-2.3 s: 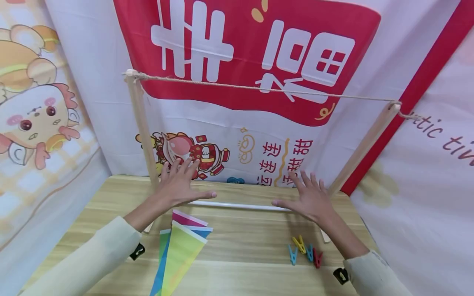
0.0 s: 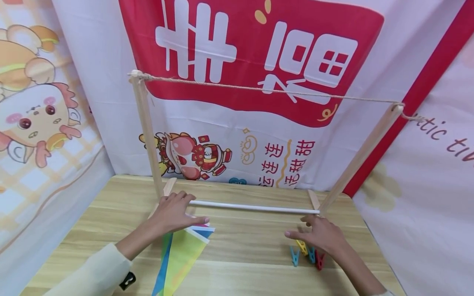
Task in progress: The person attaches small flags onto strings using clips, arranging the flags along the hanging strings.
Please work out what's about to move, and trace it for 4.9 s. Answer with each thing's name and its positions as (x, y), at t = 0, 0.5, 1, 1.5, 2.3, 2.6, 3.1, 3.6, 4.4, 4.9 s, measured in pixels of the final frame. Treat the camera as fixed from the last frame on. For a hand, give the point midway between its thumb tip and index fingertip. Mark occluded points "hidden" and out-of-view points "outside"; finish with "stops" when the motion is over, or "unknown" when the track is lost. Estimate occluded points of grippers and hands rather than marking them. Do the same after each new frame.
yellow triangular flag: (183, 253) (183, 253) (183, 253) (183, 254) (183, 253) (183, 253) (184, 253) (185, 253) (194, 245) (202, 229)
red clothespin: (320, 261) (320, 261) (320, 261) (319, 262) (316, 250) (314, 245) (316, 246) (318, 249) (321, 242) (321, 236)
left hand: (198, 208) (196, 217) (194, 222) (188, 228) (184, 230) (184, 230) (182, 232) (183, 232) (192, 222) (193, 208)
right hand: (290, 226) (298, 239) (306, 252) (305, 250) (306, 246) (308, 246) (309, 242) (308, 242) (310, 235) (311, 226)

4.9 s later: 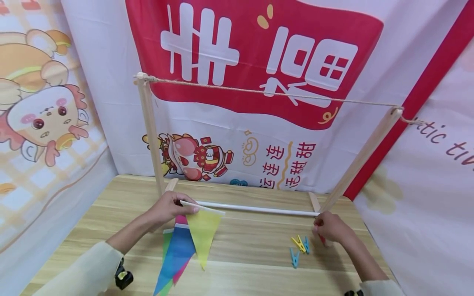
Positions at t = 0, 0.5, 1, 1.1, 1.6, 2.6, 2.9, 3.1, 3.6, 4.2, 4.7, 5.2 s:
yellow triangular flag: (203, 229) (206, 215) (206, 202) (206, 198) (206, 192) (207, 180) (207, 174) (207, 171) (207, 165) (209, 157) (208, 151) (208, 146)
red clothespin: (321, 238) (317, 230) (314, 221) (313, 219) (312, 214) (307, 204) (305, 202) (303, 200) (301, 194) (298, 184) (292, 173) (282, 160)
left hand: (195, 208) (196, 197) (194, 185) (193, 182) (193, 173) (194, 160) (192, 156) (191, 152) (191, 147) (192, 139) (191, 130) (190, 126)
right hand: (311, 228) (306, 221) (304, 214) (302, 211) (301, 207) (296, 195) (294, 194) (294, 192) (292, 186) (290, 177) (284, 165) (272, 152)

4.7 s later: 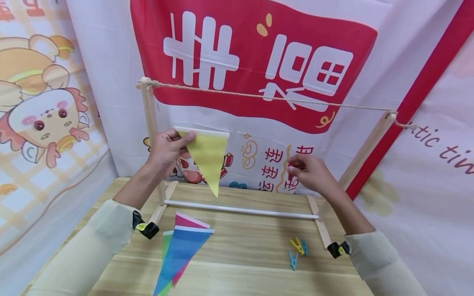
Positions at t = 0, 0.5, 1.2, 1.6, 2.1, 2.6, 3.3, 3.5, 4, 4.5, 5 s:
yellow triangular flag: (209, 153) (209, 148) (205, 142) (205, 139) (205, 136) (202, 130) (200, 124) (200, 122) (199, 118) stops
red clothespin: (290, 175) (280, 162) (268, 142) (264, 133) (256, 120) (245, 106) (235, 93) (230, 87) (222, 82) (209, 81) (200, 84)
left hand: (192, 133) (192, 129) (188, 119) (188, 116) (188, 112) (184, 107) (181, 100) (180, 98) (179, 94) stops
right hand: (283, 168) (271, 155) (260, 133) (256, 124) (248, 109) (236, 94) (228, 81) (224, 76) (210, 67) (202, 65) (194, 69)

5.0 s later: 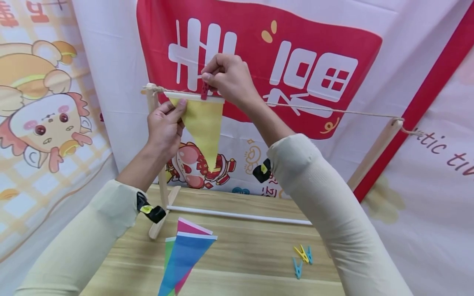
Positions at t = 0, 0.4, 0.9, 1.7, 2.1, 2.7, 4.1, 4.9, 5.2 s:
left hand: (182, 97) (183, 95) (181, 95) (181, 95) (181, 96) (184, 107) (190, 129) (191, 138) (193, 143)
right hand: (199, 75) (195, 80) (190, 82) (194, 84) (201, 82) (210, 85) (217, 116) (228, 135) (234, 142)

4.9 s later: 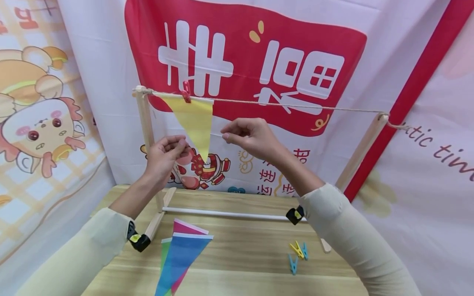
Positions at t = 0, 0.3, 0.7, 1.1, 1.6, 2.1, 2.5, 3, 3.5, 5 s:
left hand: (182, 139) (185, 144) (189, 151) (193, 159) (195, 164) (198, 170) (200, 178) (200, 185) (197, 193) (193, 211)
right hand: (218, 134) (224, 141) (233, 151) (241, 159) (248, 167) (253, 177) (254, 184) (256, 190) (261, 200) (278, 223)

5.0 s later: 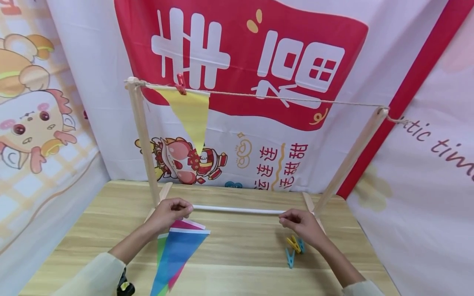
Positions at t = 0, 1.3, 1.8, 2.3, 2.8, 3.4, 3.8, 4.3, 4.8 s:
blue triangular flag: (179, 250) (178, 251) (178, 249) (177, 248) (177, 249) (176, 248) (177, 247) (177, 244) (186, 233)
light blue clothespin: (290, 258) (290, 258) (290, 258) (289, 260) (287, 259) (282, 257) (281, 252) stops
left hand: (189, 208) (182, 229) (179, 231) (179, 230) (176, 232) (176, 231) (176, 230) (183, 224) (189, 211)
right hand: (276, 219) (285, 242) (285, 245) (285, 247) (277, 251) (271, 250) (270, 243) stops

